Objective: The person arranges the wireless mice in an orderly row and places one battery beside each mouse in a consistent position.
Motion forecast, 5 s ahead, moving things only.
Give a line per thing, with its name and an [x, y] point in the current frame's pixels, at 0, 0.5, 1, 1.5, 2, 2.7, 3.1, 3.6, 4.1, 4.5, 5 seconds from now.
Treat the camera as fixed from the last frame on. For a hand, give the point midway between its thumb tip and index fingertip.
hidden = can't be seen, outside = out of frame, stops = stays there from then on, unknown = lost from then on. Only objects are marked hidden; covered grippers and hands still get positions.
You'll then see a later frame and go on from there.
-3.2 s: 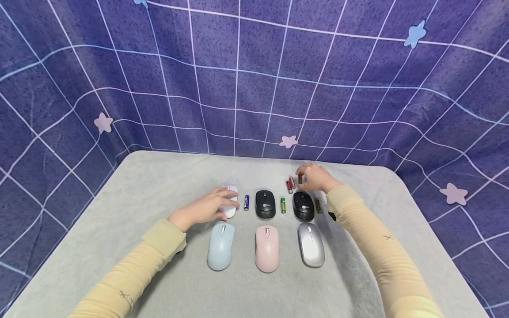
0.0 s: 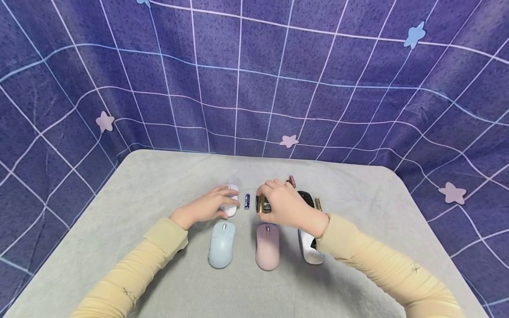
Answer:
gold and black battery: [261, 203] [253, 219] [248, 230] [244, 237] stops
right hand: [253, 205] [244, 220] [240, 232] [238, 239] [238, 242] [238, 240] [244, 227] [254, 211] [266, 193] [274, 186] [281, 185]

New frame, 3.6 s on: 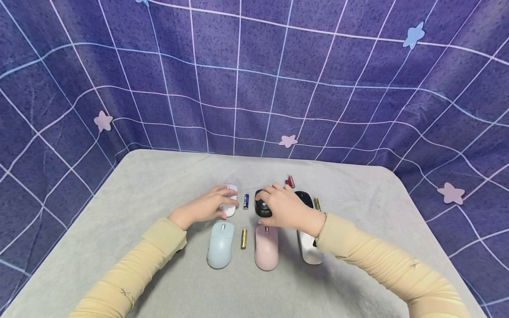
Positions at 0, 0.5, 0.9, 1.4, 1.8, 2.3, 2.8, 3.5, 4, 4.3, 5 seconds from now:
right hand: [253, 211] [265, 193] [273, 186] [280, 185] [280, 185] [281, 185] [283, 188] [283, 189] [282, 188] stops

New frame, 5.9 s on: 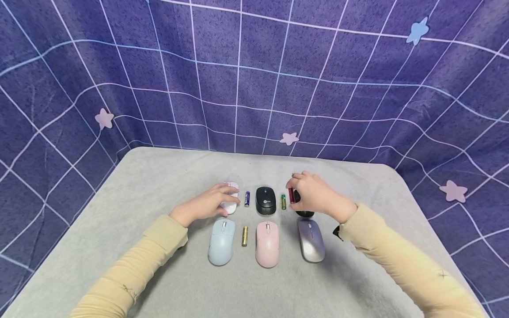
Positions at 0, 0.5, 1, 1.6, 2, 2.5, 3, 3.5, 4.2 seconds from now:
red battery: [292, 195] [291, 212] [290, 223] [288, 232] stops
right hand: [284, 198] [282, 215] [281, 227] [279, 237] [279, 239] [278, 239] [280, 227] [283, 211] [286, 189]

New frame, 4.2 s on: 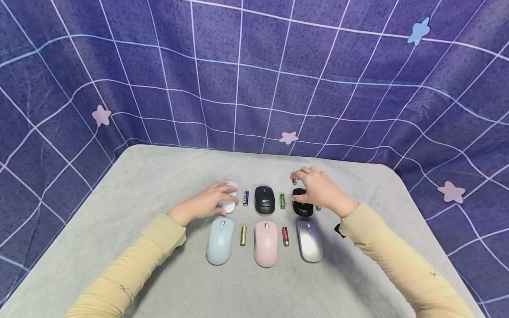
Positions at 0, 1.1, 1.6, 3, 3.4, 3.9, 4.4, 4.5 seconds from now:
red battery: [294, 181] [294, 181] [294, 181] [294, 176] [298, 175] [303, 171] [308, 172] [309, 173]
right hand: [286, 189] [290, 175] [288, 177] [287, 180] [289, 177] [295, 174] [301, 174] [301, 175]

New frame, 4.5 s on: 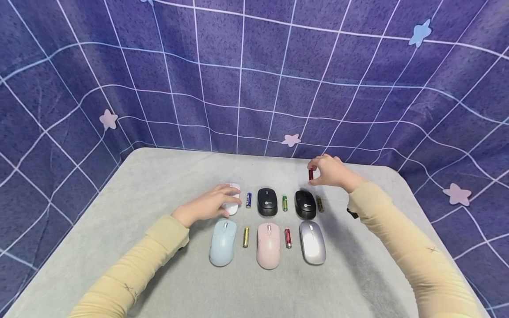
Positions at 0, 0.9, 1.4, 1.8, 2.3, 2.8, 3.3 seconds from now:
red battery: [311, 175] [319, 186] [324, 202] [328, 213] [328, 225] [328, 233] hidden
right hand: [304, 177] [312, 189] [317, 204] [321, 216] [321, 227] [321, 235] unknown

